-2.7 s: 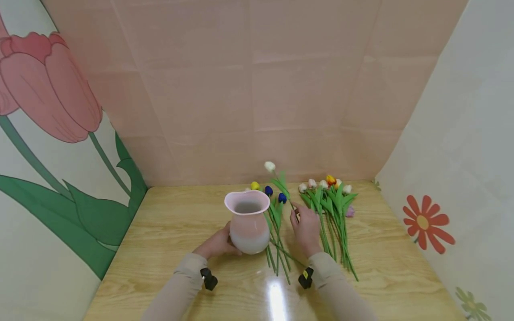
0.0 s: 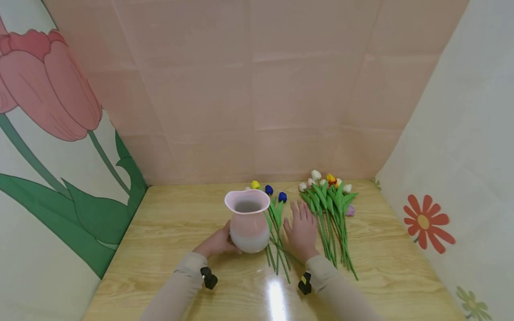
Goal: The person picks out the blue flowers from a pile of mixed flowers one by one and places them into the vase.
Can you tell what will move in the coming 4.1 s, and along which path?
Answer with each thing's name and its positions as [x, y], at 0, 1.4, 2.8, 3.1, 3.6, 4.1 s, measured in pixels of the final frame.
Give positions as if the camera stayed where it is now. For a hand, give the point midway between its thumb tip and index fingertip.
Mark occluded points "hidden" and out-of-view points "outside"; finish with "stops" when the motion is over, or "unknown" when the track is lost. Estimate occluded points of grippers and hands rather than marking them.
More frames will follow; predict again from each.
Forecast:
yellow tulip: [256, 186] [256, 186] [254, 186] [254, 186] [272, 212] [272, 213]
right hand: [301, 211] [282, 233] [282, 233] [283, 231] [286, 228] [284, 233]

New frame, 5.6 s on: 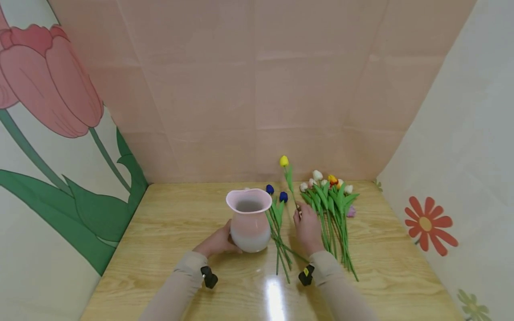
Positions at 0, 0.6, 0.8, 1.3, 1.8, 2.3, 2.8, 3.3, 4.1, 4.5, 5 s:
yellow tulip: [292, 193] [320, 191] [324, 190] [333, 198] stops
white tulip: hidden [271, 222] [271, 222] [271, 222] [271, 222] [271, 222] [271, 222] [271, 222] [272, 222] [276, 216] [288, 191]
right hand: [309, 207] [332, 203] [340, 203] [347, 209] [347, 213] [342, 211] [302, 216] [285, 230] [287, 223] [291, 218] [307, 203]

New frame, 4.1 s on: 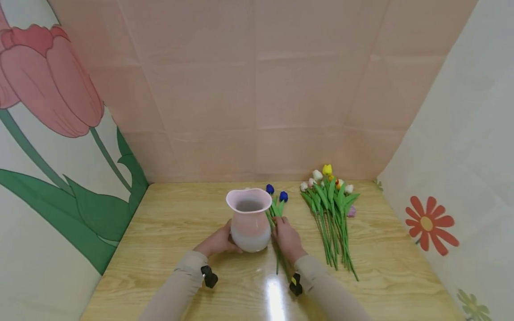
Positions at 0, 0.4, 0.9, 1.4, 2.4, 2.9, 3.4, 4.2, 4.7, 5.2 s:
white tulip: [272, 222] [276, 216] [288, 191] [320, 191] [329, 202] [326, 199] stops
blue tulip: [274, 238] [274, 238] [274, 238] [274, 238] [274, 238] [274, 238] [274, 235] [273, 232] [277, 216] [291, 191]
right hand: [287, 223] [291, 218] [307, 203] [337, 201] [344, 215] [326, 204] [288, 233] [291, 235] [297, 219] [315, 202]

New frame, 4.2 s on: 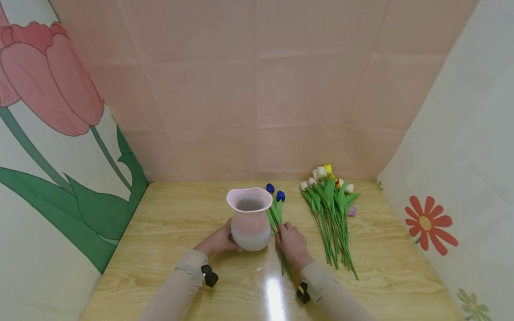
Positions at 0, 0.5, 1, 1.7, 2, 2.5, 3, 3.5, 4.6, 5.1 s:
blue tulip: [274, 231] [278, 215] [291, 191] [312, 178] [311, 170] [281, 181] [279, 185] [266, 184] [202, 164] [217, 168]
left hand: [255, 234] [255, 234] [256, 234] [256, 234] [255, 234] [254, 235] [213, 174] [269, 176] [208, 157] [224, 161]
right hand: [292, 234] [297, 218] [316, 201] [337, 193] [333, 187] [307, 200] [305, 205] [298, 206] [305, 236] [301, 247]

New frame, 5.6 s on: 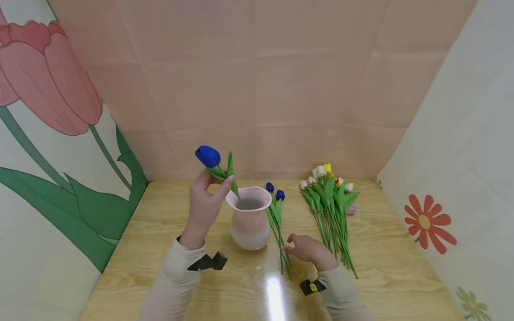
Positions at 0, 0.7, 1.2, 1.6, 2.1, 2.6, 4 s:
blue tulip: [230, 183] [242, 192] [252, 200] [259, 201] stops
left hand: [243, 176] [259, 194] [260, 194] [258, 192] [229, 185] [247, 229] [253, 235]
right hand: [298, 246] [299, 247] [298, 248] [298, 248] [299, 248] [298, 248] [296, 227]

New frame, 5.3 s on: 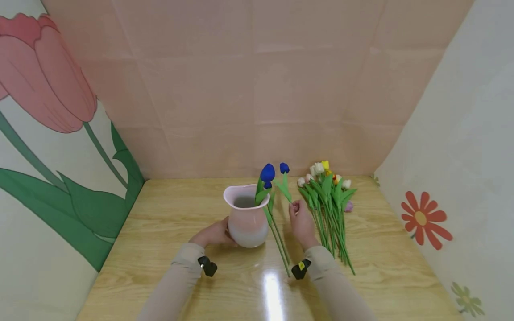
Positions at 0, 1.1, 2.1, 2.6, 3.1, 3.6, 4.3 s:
blue tulip: [290, 200] [280, 195] [278, 197] [273, 199] [270, 202] [268, 205] [197, 179]
left hand: [251, 233] [251, 232] [241, 168] [280, 186] [279, 189] [277, 191] [201, 172]
right hand: [304, 205] [297, 203] [294, 205] [292, 207] [295, 204] [297, 212] [300, 237]

